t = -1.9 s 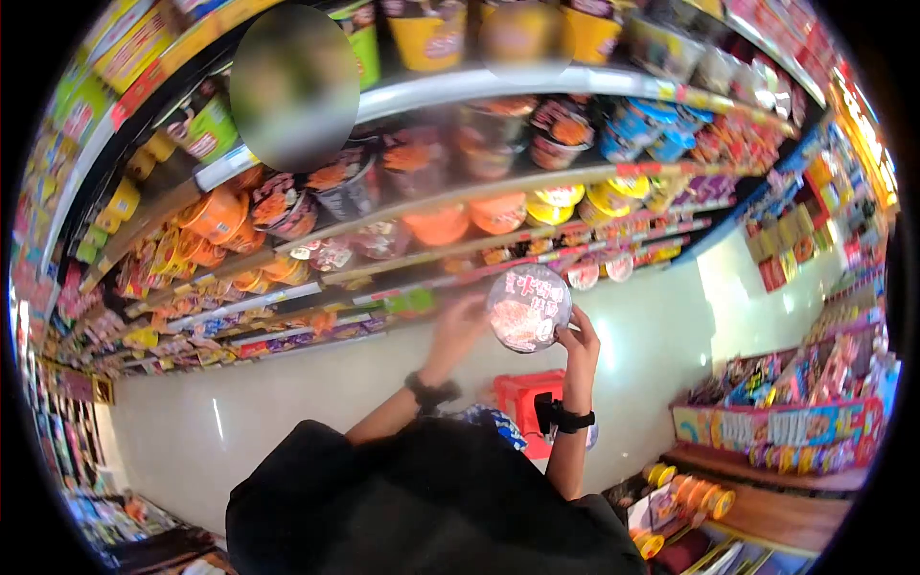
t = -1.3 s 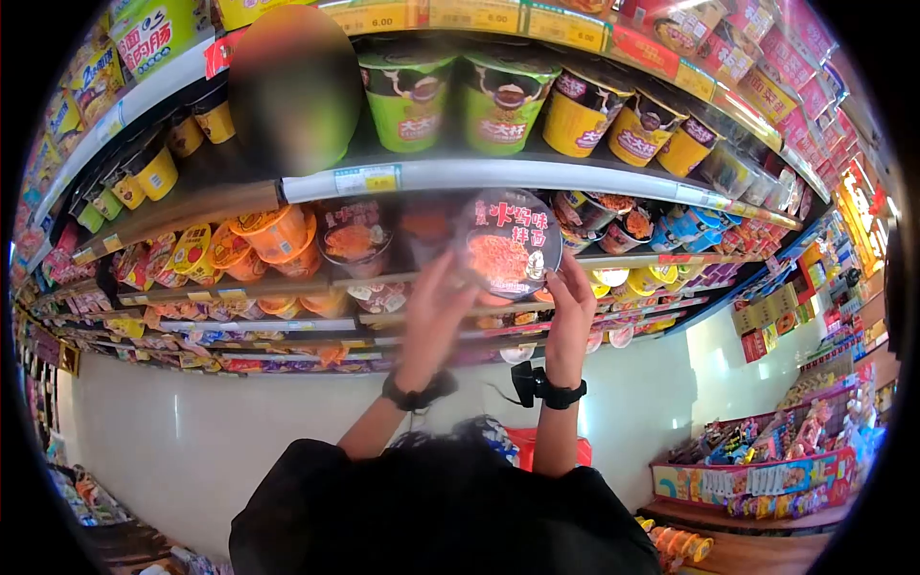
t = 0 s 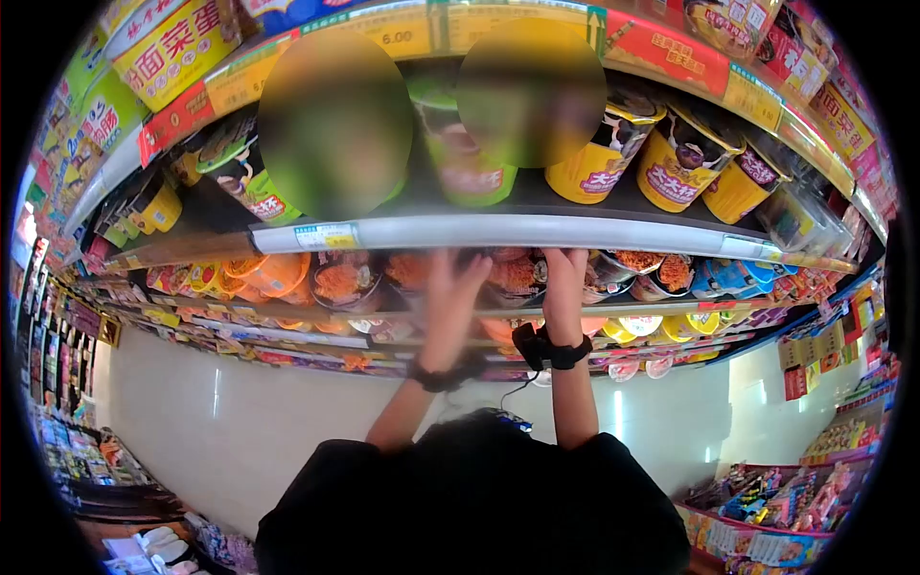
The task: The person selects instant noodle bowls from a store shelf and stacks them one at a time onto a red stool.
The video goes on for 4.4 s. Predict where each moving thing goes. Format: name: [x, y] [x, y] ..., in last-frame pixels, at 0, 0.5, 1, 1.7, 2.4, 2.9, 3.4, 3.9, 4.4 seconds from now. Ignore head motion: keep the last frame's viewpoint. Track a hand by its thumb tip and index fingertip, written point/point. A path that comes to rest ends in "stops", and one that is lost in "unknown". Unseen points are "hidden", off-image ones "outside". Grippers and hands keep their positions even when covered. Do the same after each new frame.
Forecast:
black spicy noodle bowl with pink lettering: [586, 530] [586, 530] [586, 530] [586, 530] [586, 530] [588, 530] [585, 524] [565, 450] [532, 356]
left hand: [486, 260]/[464, 226] [471, 240]/[468, 229] [431, 224]/[437, 215] [507, 405]/[518, 401] [570, 503]/[570, 502] [588, 527]/[594, 519] [580, 511]/[583, 500] [535, 458]/[542, 435] [460, 397]/[465, 346]
right hand: [544, 235]/[543, 223] [508, 227]/[505, 230] [495, 242]/[495, 236] [559, 460]/[568, 446] [577, 558]/[580, 555] [581, 552]/[581, 550] [586, 540]/[590, 534] [584, 470]/[592, 452] [579, 390]/[597, 346]

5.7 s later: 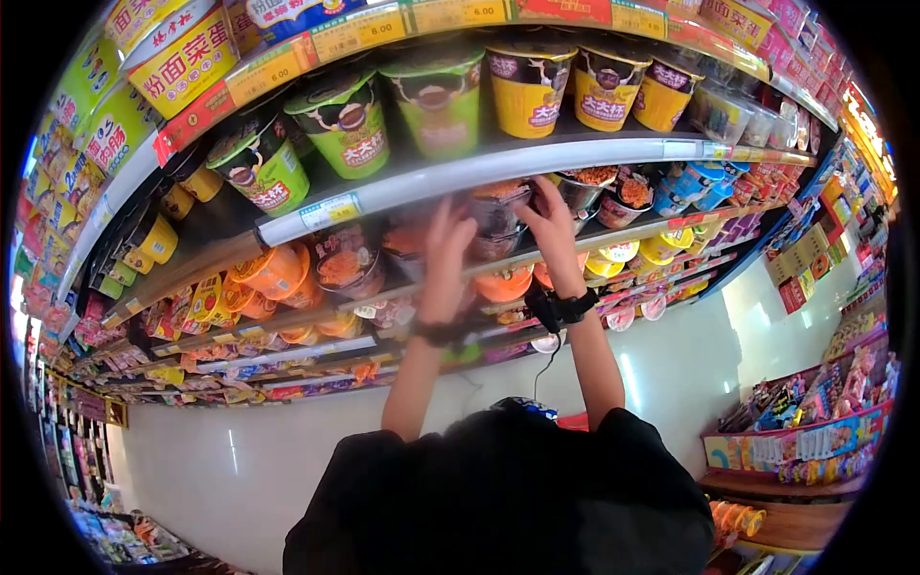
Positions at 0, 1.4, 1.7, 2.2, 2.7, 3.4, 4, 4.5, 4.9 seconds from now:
black spicy noodle bowl with pink lettering: [622, 470] [622, 470] [622, 470] [624, 467] [614, 462] [533, 385] [340, 306] [319, 283] [316, 254]
left hand: [466, 223]/[450, 196] [580, 422]/[587, 420] [600, 448]/[602, 449] [608, 458]/[604, 460] [637, 440]/[635, 447] [508, 394]/[512, 381] [309, 356]/[298, 322] [292, 329]/[283, 298] [297, 288]/[287, 260]
right hand: [515, 208]/[527, 179] [620, 510]/[621, 504] [616, 514]/[614, 508] [621, 491]/[613, 490] [612, 477]/[609, 478] [570, 392]/[565, 378] [393, 324]/[397, 282] [358, 299]/[365, 262] [352, 259]/[362, 226]

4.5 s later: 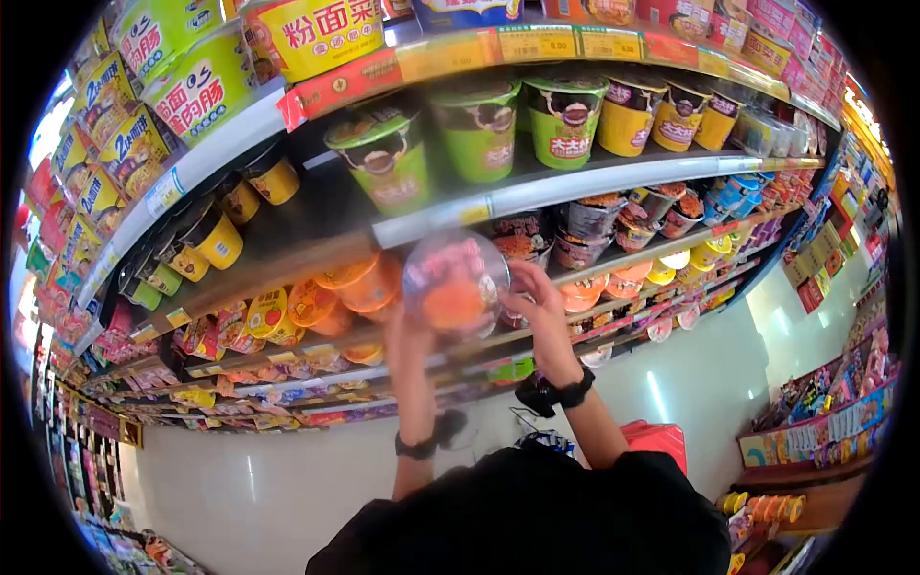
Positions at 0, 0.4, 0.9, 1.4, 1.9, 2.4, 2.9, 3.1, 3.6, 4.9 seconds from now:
black spicy noodle bowl with pink lettering: [456, 283] [441, 259] [450, 260] hidden hidden hidden hidden hidden hidden hidden
black noodle bowl with yellow lid label: [654, 203] [654, 203] [654, 203] [654, 203] [654, 203] [654, 203] [654, 203] [654, 203] [659, 199] [738, 381]
left hand: [421, 333]/[405, 302] [426, 290]/[405, 262] [431, 230]/[413, 217] [422, 216]/[426, 205] [474, 318]/[456, 278] [534, 365]/[536, 327] [621, 294]/[614, 263] [651, 255]/[638, 225] [661, 213]/[637, 188] [720, 365]/[722, 353]
right hand: [502, 297]/[505, 262] [487, 261]/[489, 229] [463, 224]/[461, 211] [465, 215]/[459, 211] [509, 308]/[511, 276] [605, 369]/[602, 347] [676, 299]/[672, 280] [695, 259]/[689, 240] [685, 197]/[680, 183] [733, 406]/[752, 406]

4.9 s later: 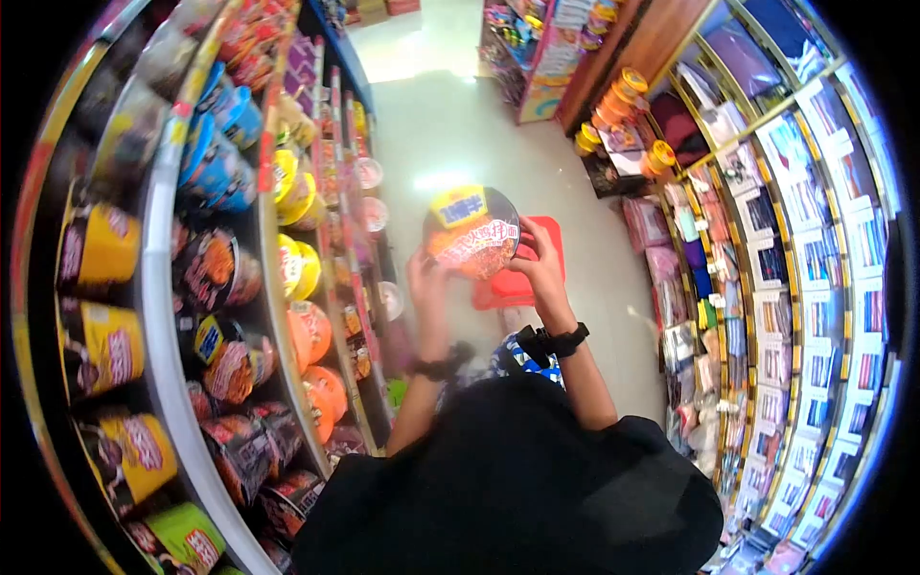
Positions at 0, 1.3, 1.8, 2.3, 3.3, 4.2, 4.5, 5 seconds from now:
black noodle bowl with yellow lid label: [471, 231] [534, 249] [534, 249] [534, 249] [534, 249] hidden hidden hidden
black noodle bowl with yellow lid label: [230, 358] [230, 358] [230, 358] [230, 358] [263, 323] [545, 225] [543, 243] [540, 237]
left hand: [440, 264]/[424, 245] [517, 255]/[509, 246] [400, 312]/[393, 305] [275, 401]/[255, 405] [312, 395]/[274, 391] [522, 227]/[517, 225] [524, 246]/[520, 243] [514, 240]/[504, 235]
right hand: [507, 262]/[517, 218] [552, 258]/[550, 255] [505, 240]/[498, 238] [275, 330]/[264, 316] [304, 299]/[287, 283] [570, 230]/[566, 214] [563, 245]/[560, 229] [565, 233]/[566, 228]

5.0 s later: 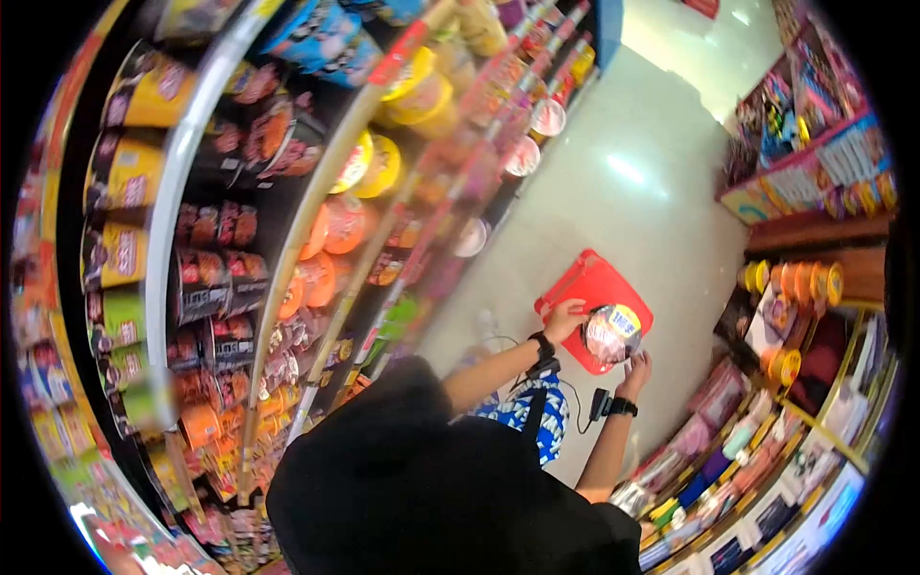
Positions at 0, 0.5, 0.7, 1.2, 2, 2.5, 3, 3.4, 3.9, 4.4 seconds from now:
black spicy noodle bowl with pink lettering: [283, 138] [283, 138] [283, 138] [283, 141] [319, 318] [272, 412] [205, 420] [198, 409] [197, 394] [202, 395]
left hand: [587, 315]/[586, 300] [299, 232]/[301, 218] [253, 203]/[255, 192] [233, 189]/[239, 174] [296, 373]/[295, 350] [268, 461]/[263, 445] [215, 462]/[209, 451] [203, 445]/[192, 432] [201, 427]/[187, 421] [227, 427]/[224, 418]
right hand: [634, 354]/[644, 348] [485, 219]/[483, 202] [337, 181]/[341, 162] [281, 148]/[292, 128] [322, 362]/[326, 316] [277, 448]/[271, 417] [205, 444]/[199, 417] [192, 430]/[185, 402] [200, 412]/[186, 383] [208, 398]/[200, 387]

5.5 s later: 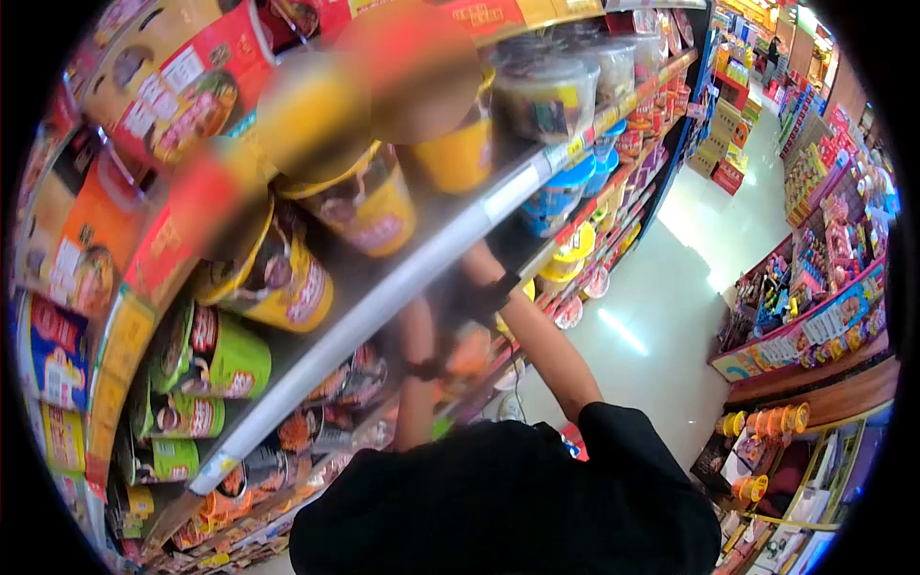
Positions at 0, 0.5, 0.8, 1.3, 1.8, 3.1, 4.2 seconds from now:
black noodle bowl with yellow lid label: hidden hidden [472, 296] [653, 442] [665, 472] [679, 480] hidden
left hand: [399, 273]/[393, 269] [391, 303]/[386, 296] [414, 328]/[412, 306] [586, 420]/[580, 394] [634, 456]/[639, 446] [579, 396]/[577, 382] [409, 273]/[391, 269]
right hand: [443, 231]/[439, 225] [457, 238]/[458, 229] [501, 298]/[509, 268] [636, 445]/[649, 427] [653, 487]/[664, 483] [659, 442]/[662, 432] [438, 245]/[436, 235]

